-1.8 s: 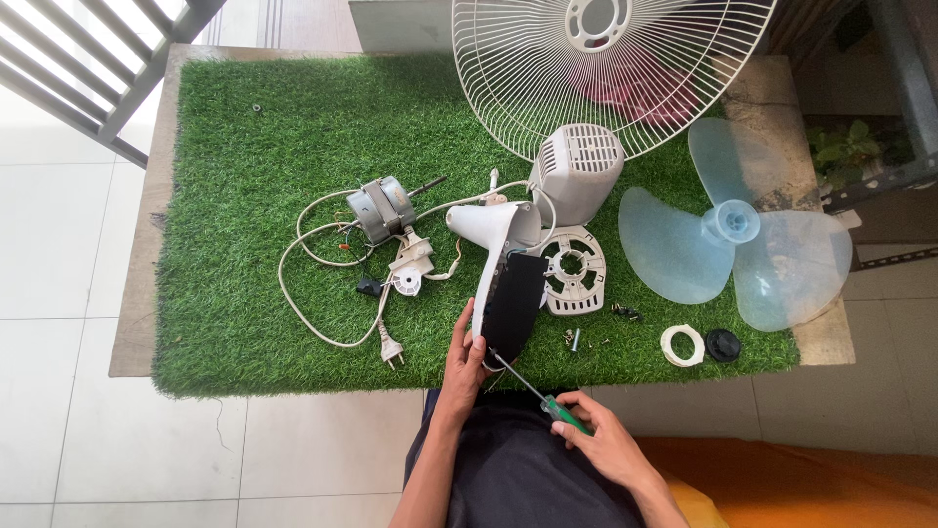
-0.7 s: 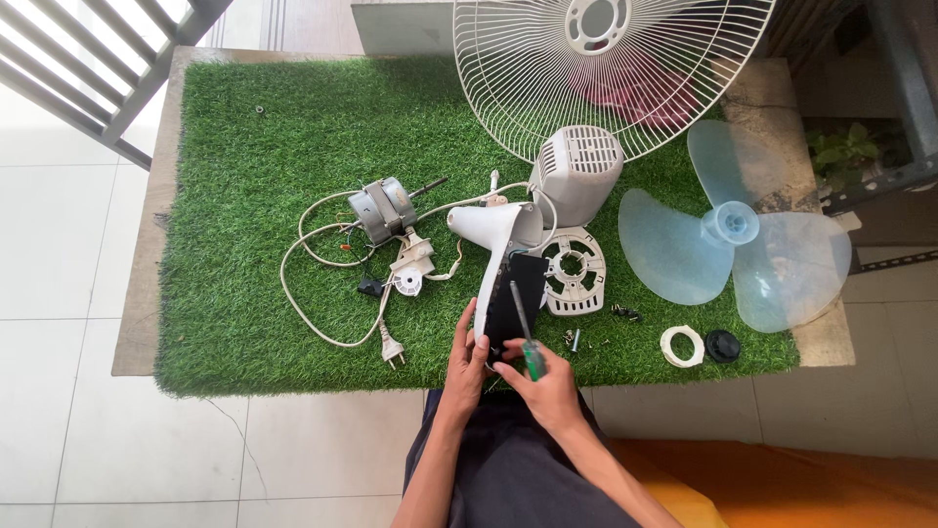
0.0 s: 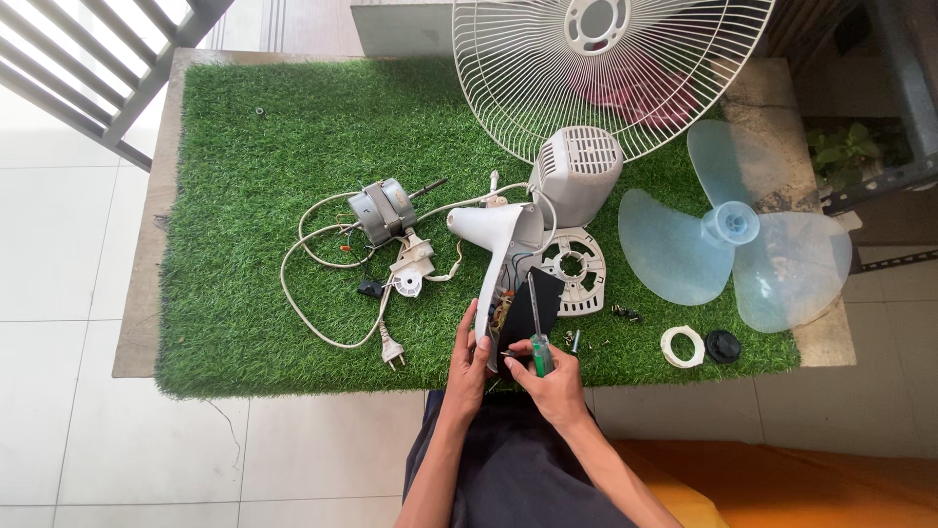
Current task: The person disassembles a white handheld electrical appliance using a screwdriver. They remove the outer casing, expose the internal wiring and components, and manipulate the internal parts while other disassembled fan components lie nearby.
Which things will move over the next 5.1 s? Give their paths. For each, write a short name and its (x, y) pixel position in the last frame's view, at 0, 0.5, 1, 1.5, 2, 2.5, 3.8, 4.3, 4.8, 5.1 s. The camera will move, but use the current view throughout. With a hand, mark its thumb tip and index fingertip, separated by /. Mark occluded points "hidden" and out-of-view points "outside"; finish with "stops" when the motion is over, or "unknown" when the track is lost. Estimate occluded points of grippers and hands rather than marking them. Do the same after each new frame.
green-handled screwdriver: (539, 340) (549, 336) (649, 316) (673, 309) (589, 330) (571, 326) (597, 295) (564, 314) (556, 323) (548, 326)
white fan base housing: (495, 279) (499, 279) (498, 282) (497, 280) (495, 285) (487, 289) (424, 327) (452, 324) (486, 310) (482, 311)
black base cover: (532, 312) (525, 315) (527, 319) (529, 320) (531, 322) (524, 328) (528, 270) (537, 259) stops
small dark screw: (506, 353) (511, 352) (610, 324) hidden hidden hidden hidden hidden hidden hidden
left hand: (485, 338)/(473, 303) (485, 334)/(469, 300) (482, 336)/(466, 305) (481, 337)/(467, 303) (472, 339)/(461, 305) (455, 344)/(450, 312) (376, 388)/(408, 362) (405, 380)/(427, 353) (471, 364)/(454, 331) (489, 353)/(463, 320)
right hand: (509, 364)/(511, 351) (516, 359)/(515, 345) (616, 330)/(617, 320) (655, 320)/(660, 313) (573, 341)/(574, 339) (538, 344)/(557, 347) (546, 294)/(562, 306) (528, 328)/(541, 336) (520, 348)/(525, 326) (522, 351)/(527, 335)

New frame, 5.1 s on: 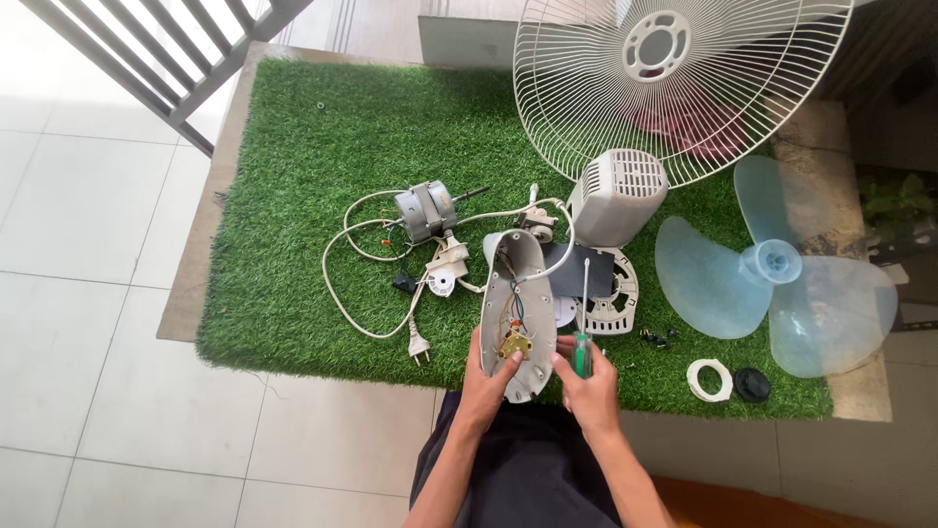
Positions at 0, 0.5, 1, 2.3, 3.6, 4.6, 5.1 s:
green-handled screwdriver: (582, 336) (583, 431) (557, 429) (557, 428) (569, 407) stops
right hand: (553, 356)/(558, 342) (591, 452)/(566, 432) (568, 444)/(541, 437) (572, 441)/(543, 436) (579, 412)/(555, 412) (589, 426)/(582, 387) (590, 412)/(583, 391)

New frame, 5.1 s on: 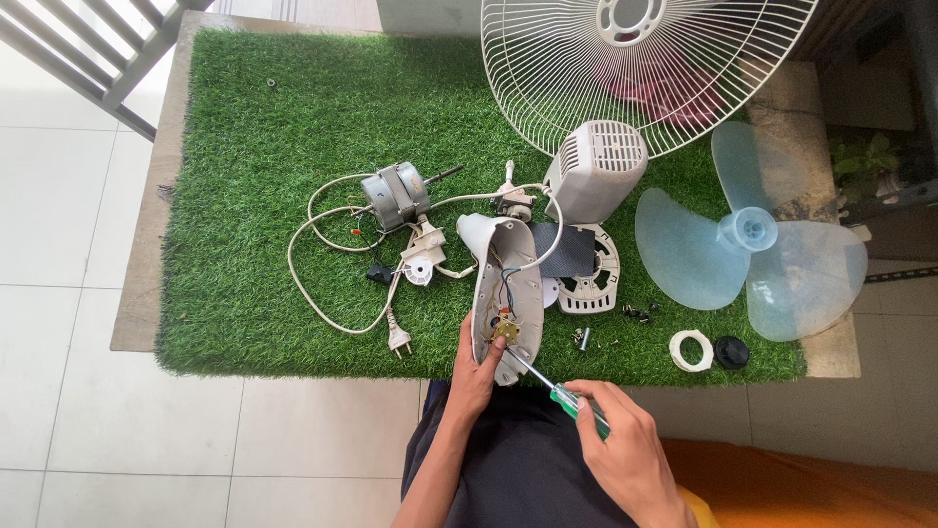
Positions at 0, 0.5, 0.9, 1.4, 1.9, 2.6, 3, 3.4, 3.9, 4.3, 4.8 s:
green-handled screwdriver: (560, 393) (556, 394) (560, 393) (553, 394) (555, 401) (563, 396) (565, 397) (567, 401) (558, 419) (553, 421) (571, 405)
right hand: (578, 403)/(570, 382) (566, 410)/(571, 396) (575, 408)/(580, 391) (563, 424)/(570, 398) (571, 425)/(577, 398) (585, 417)/(581, 402) (579, 425)/(582, 403) (584, 437)/(580, 400) (563, 443)/(558, 407) (543, 402)/(520, 385) (563, 382)/(525, 372)

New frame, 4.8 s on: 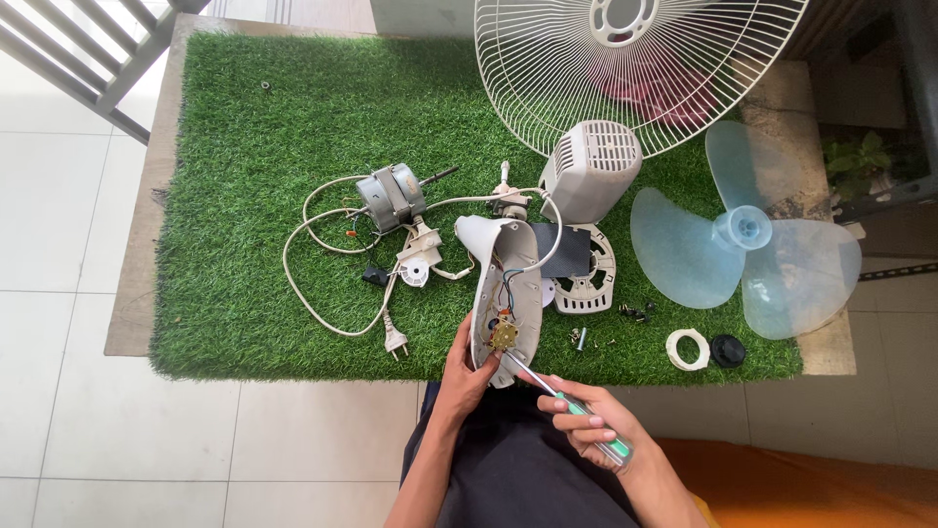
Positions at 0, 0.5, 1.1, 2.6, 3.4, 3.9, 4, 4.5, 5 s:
green-handled screwdriver: (569, 405) (562, 410) (559, 414) (564, 426) (560, 422) (560, 418) (560, 417) (568, 416) (573, 408)
right hand: (561, 382)/(523, 372) (540, 404)/(529, 369) (555, 401)/(531, 376) (562, 411)/(539, 395) (555, 419)/(535, 390) (558, 415)/(533, 389) (560, 414)/(531, 390) (576, 405)/(534, 385) (577, 394)/(542, 381)

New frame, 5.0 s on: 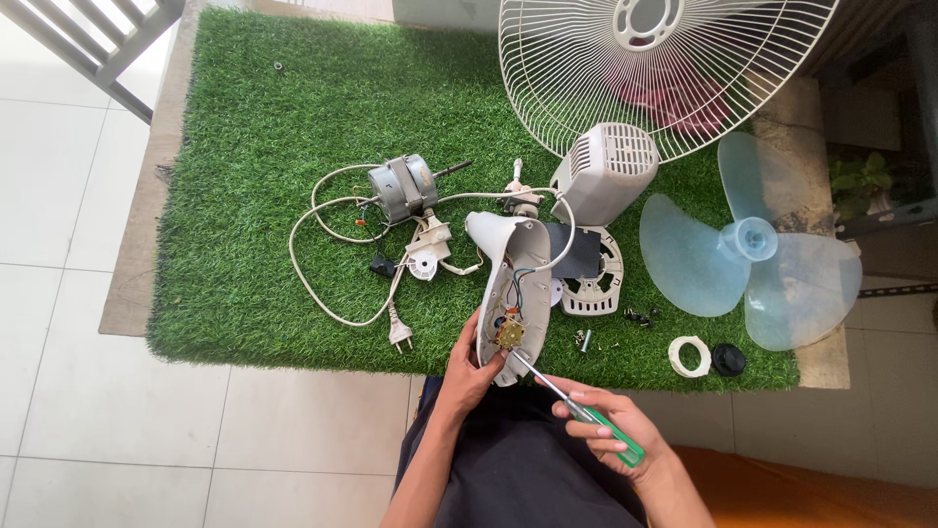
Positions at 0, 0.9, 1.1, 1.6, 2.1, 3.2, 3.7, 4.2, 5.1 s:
green-handled screwdriver: (575, 408) (568, 410) (563, 416) (557, 397) (540, 383) (572, 377) (549, 345) (557, 416) (536, 403)
white fan base housing: (513, 295) (512, 295) (513, 295) (513, 295) (512, 296) (493, 299) (481, 304) (486, 306) (495, 298)
left hand: (507, 355)/(487, 305) (507, 354)/(489, 305) (508, 354)/(488, 306) (507, 355)/(488, 305) (505, 357)/(487, 306) (481, 351)/(469, 315) (464, 359)/(451, 319) (477, 346)/(463, 324) (492, 343)/(468, 309)
right hand: (580, 394)/(544, 379) (559, 429)/(548, 381) (547, 425)/(541, 390) (525, 380)/(525, 377) (509, 354)/(509, 354) (539, 361)/(540, 355) (521, 342)/(526, 334) (545, 387)/(519, 368) (519, 373)/(498, 355)

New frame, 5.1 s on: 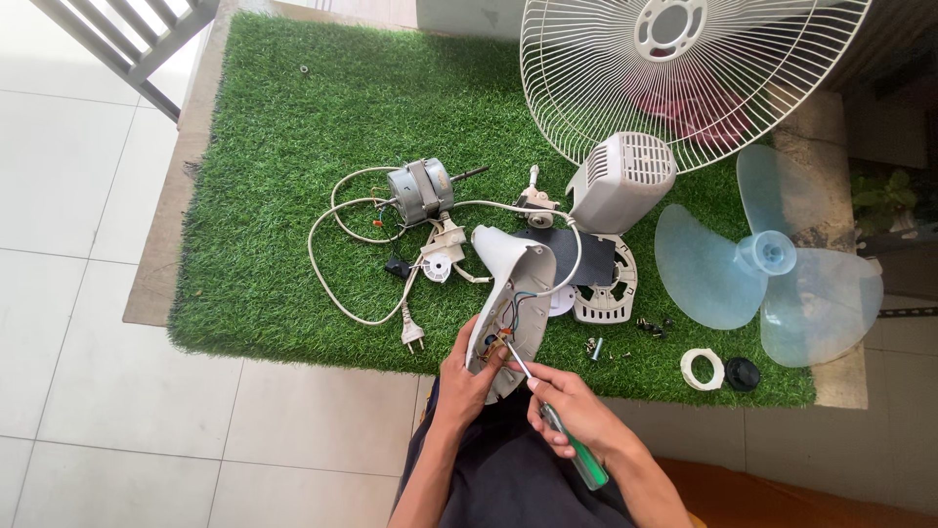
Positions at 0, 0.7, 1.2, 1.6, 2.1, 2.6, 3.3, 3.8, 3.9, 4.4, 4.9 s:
green-handled screwdriver: (550, 412) (571, 403) (556, 391) (561, 398) (558, 379) (547, 377) (550, 374) stops
white fan base housing: (511, 305) (526, 299) (516, 300) (510, 304) (500, 289) stops
left hand: (507, 350)/(484, 315) (513, 350)/(495, 312) (507, 348)/(489, 312) (505, 350)/(484, 314) (494, 336)/(471, 299) stops
right hand: (533, 381)/(512, 362) (547, 373)/(526, 357) (545, 384)/(521, 332) (580, 419)/(559, 362) (594, 398)/(575, 367) (559, 407)/(557, 370) (567, 390)/(569, 376) (571, 390)/(571, 376) (563, 398)/(568, 373) (572, 396)/(577, 373) (572, 396)/(576, 377)

